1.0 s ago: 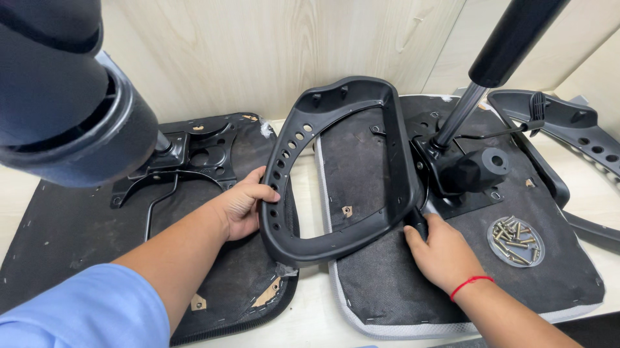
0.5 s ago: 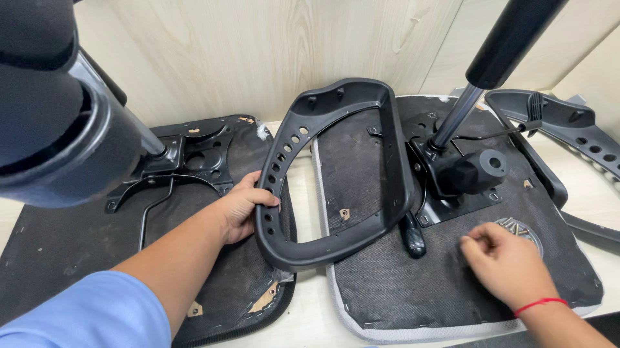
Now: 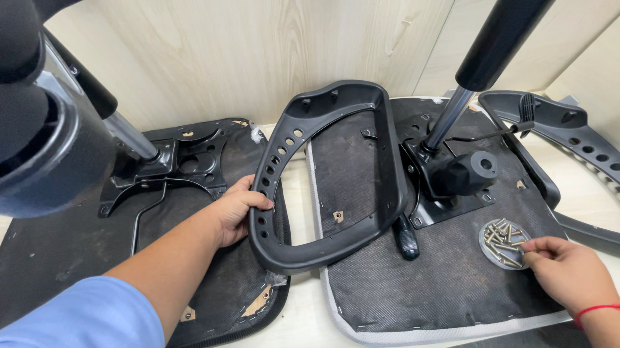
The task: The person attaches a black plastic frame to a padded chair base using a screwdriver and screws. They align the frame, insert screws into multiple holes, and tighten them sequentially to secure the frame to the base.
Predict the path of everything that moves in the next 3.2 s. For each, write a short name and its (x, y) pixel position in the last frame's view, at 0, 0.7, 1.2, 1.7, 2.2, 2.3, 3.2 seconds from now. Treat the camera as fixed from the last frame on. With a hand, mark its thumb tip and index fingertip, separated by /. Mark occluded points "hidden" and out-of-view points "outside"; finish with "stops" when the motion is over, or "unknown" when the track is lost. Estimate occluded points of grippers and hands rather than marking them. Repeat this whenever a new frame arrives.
small metal screw: hidden hidden hidden (521, 238) (515, 239) (515, 238) (332, 221)
left hand: (270, 203)/(270, 177) (270, 204)/(271, 180) (269, 204)/(271, 180) (270, 197)/(271, 178) (260, 201)/(263, 196) (260, 200)/(264, 194) (257, 218)/(257, 194)
right hand: (527, 256)/(525, 251) (531, 259)/(524, 251) (526, 250)/(528, 251) (528, 244)/(529, 240) (524, 244)/(525, 238) (522, 241)/(523, 238) (340, 229)/(339, 227)

